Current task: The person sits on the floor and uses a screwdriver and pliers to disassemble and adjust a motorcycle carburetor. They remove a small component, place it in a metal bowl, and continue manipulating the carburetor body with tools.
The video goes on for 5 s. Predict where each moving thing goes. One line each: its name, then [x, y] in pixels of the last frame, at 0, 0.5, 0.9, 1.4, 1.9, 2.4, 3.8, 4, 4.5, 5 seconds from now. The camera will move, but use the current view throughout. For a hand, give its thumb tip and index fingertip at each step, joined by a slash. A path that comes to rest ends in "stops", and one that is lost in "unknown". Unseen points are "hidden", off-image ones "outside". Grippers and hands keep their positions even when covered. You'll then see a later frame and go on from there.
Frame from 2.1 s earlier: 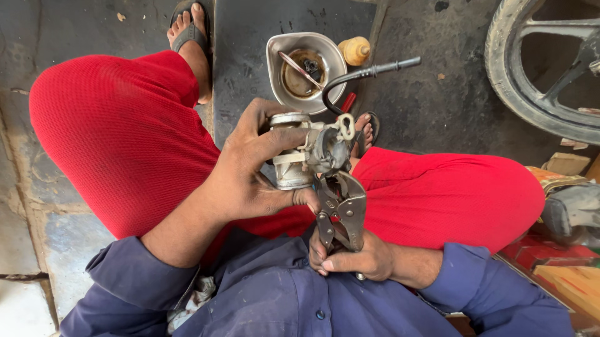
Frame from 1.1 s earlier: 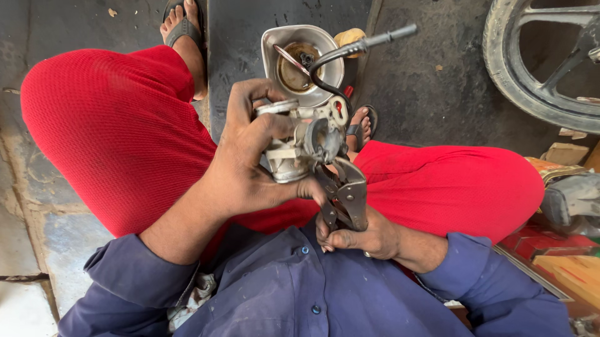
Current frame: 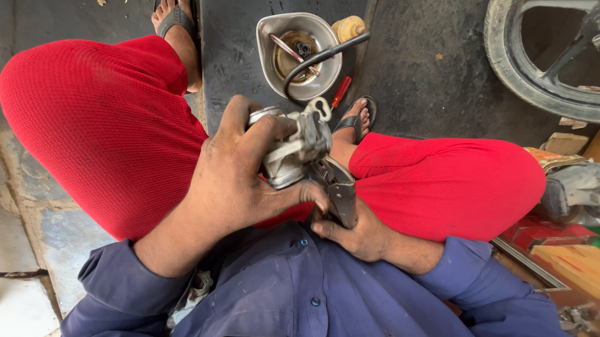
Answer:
metal carburetor with black hose: [294, 142] [279, 113] [245, 79] [265, 87] [172, 53] [181, 58] [268, 96] [271, 101] [279, 113] [295, 136]
steel locking pliers: [337, 192] [337, 181] [393, 150] [312, 148] [271, 116] [275, 115] [338, 174] [337, 174] [328, 178] [332, 197]
left hand: [325, 202]/[289, 126] [301, 160]/[270, 100] [220, 97]/[242, 71] [231, 103]/[280, 66] [134, 84]/[178, 24] [156, 93]/[174, 23] [287, 143]/[262, 79] [292, 150]/[265, 87] [295, 161]/[269, 98] [308, 182]/[292, 124]
right hand: [315, 226]/[311, 204] [332, 226]/[312, 211] [363, 195]/[336, 169] [316, 184]/[310, 166] [345, 161]/[339, 141] [333, 166]/[351, 142] [365, 248]/[307, 201] [377, 247]/[312, 212] [329, 224]/[308, 224] [316, 248]/[319, 238]

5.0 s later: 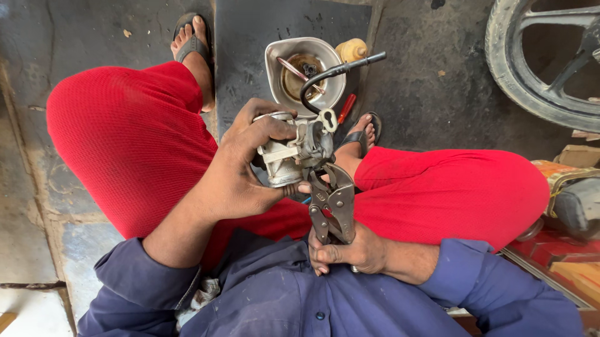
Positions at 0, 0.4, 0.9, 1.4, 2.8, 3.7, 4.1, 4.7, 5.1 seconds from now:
metal carburetor with black hose: [295, 148] [301, 153] [346, 23] [322, 26] [285, 70] [319, 124] [315, 149] [318, 140] [289, 162]
steel locking pliers: [334, 208] [335, 213] [372, 113] [351, 118] [324, 119] [332, 158] [330, 173] [332, 169] [328, 176]
left hand: [308, 191]/[292, 137] [315, 193]/[305, 138] [349, 82]/[340, 7] [329, 92]/[317, 1] [308, 62]/[273, 76] [320, 157]/[334, 100] [315, 176]/[334, 112] [322, 166]/[314, 124] [317, 168]/[316, 122]
right hand: [318, 257]/[322, 248] [312, 259]/[318, 252] [331, 171]/[344, 173] [329, 173]/[330, 180] [315, 146]/[320, 131] [322, 176]/[318, 175] [324, 192]/[321, 186] [323, 192]/[322, 187] [331, 191]/[343, 172]

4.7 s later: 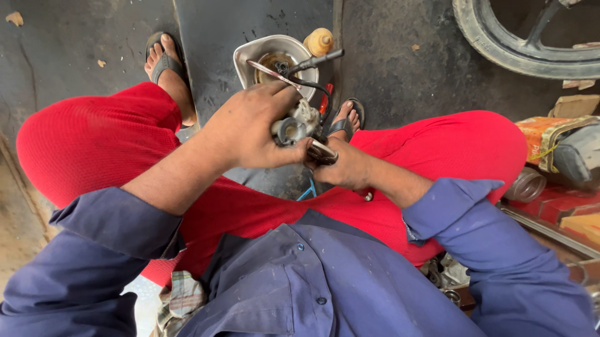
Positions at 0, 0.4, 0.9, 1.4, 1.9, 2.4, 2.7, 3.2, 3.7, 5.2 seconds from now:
metal carburetor with black hose: [297, 124] [280, 151] [339, 136] [311, 152] [311, 168] [311, 184] [297, 183] [294, 150] [251, 135] [242, 106]
steel locking pliers: [322, 154] [318, 161] [321, 166] [321, 174] [320, 185] [321, 199] [315, 189] [315, 171] [329, 169] [482, 141]
left hand: [305, 150]/[291, 108] [299, 152]/[293, 106] [302, 182]/[312, 116] [302, 177]/[312, 139] [301, 191]/[311, 153] [297, 206]/[304, 174] [289, 194]/[285, 164] [255, 164]/[263, 125] [243, 160]/[232, 104] [183, 127]/[200, 80]
right hand: [317, 179]/[315, 174] [324, 175]/[332, 154] [326, 179]/[324, 165] [330, 185]/[337, 175] [337, 192]/[335, 184] [335, 206]/[330, 192] [333, 195]/[324, 177] [314, 180]/[312, 150] [320, 183]/[317, 165] [523, 154]/[469, 132]

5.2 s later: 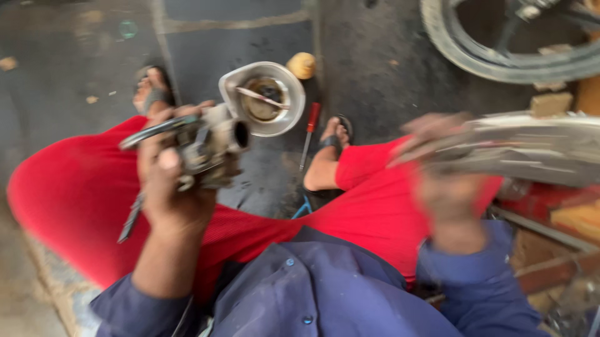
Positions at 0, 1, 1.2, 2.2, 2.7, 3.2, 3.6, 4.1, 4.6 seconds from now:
metal carburetor with black hose: [206, 148] [252, 131] [264, 125] [264, 98] [267, 108] stops
steel locking pliers: [450, 150] [417, 142] [412, 142] [472, 46] [316, 48] [260, 129] [277, 134] [300, 132] [317, 145]
left hand: [165, 159]/[180, 113] [201, 125]/[191, 93] [219, 124]/[201, 88] [276, 112]/[274, 88] [250, 131]/[251, 120] [287, 163]/[282, 151] [293, 172]/[290, 146] [307, 243]/[308, 151] [299, 239]/[307, 174]
right hand: [486, 160]/[438, 142] [411, 155]/[411, 160] [393, 138]/[386, 149] [479, 104]/[469, 85] [343, 134]/[321, 91] [277, 186]/[283, 164] [285, 211]/[287, 212] [280, 205]/[287, 201] [292, 220]/[278, 210]

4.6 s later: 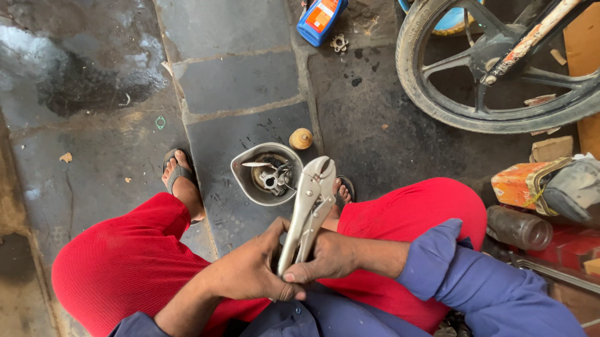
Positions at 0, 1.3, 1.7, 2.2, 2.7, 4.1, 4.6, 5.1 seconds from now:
steel locking pliers: [308, 211] [309, 196] [253, 240] [242, 212] [253, 220] [255, 220] [255, 220] [226, 240]
red-handled screwdriver: [323, 202] [323, 202] [323, 202] [294, 189] [278, 208] [228, 229] [240, 231] [249, 241]
left hand: [297, 295]/[303, 235] [280, 265]/[298, 211] [247, 255]/[257, 231] [238, 231]/[240, 236] [266, 224]/[265, 229] [260, 217]/[267, 229] [260, 218]/[273, 231] [250, 220]/[260, 226]
right hand: [292, 278]/[281, 269] [287, 247]/[288, 251] [337, 252]/[336, 245] [311, 183]/[305, 175] [322, 212]/[324, 211] [291, 241]/[296, 239] [275, 249]/[282, 240] [264, 237]/[267, 235]

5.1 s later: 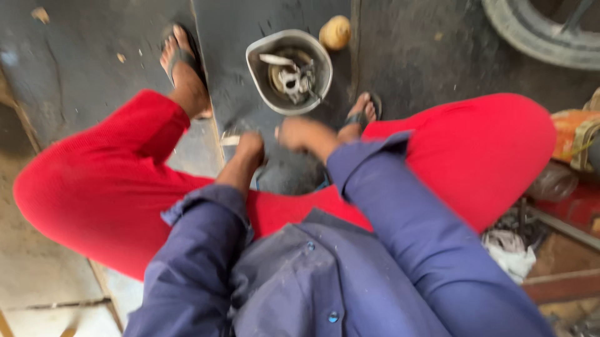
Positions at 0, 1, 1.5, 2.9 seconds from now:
steel locking pliers: [232, 140] [246, 125] [253, 117] [243, 151]
red-handled screwdriver: [278, 133] [251, 119] [225, 105] [256, 120]
left hand: [261, 124]/[270, 132] [261, 130]/[259, 132] [242, 115]/[246, 127] [227, 130]/[208, 122]
right hand: [276, 144]/[279, 141] [249, 165]/[243, 151] [275, 129]/[278, 99] [267, 133]/[275, 127]

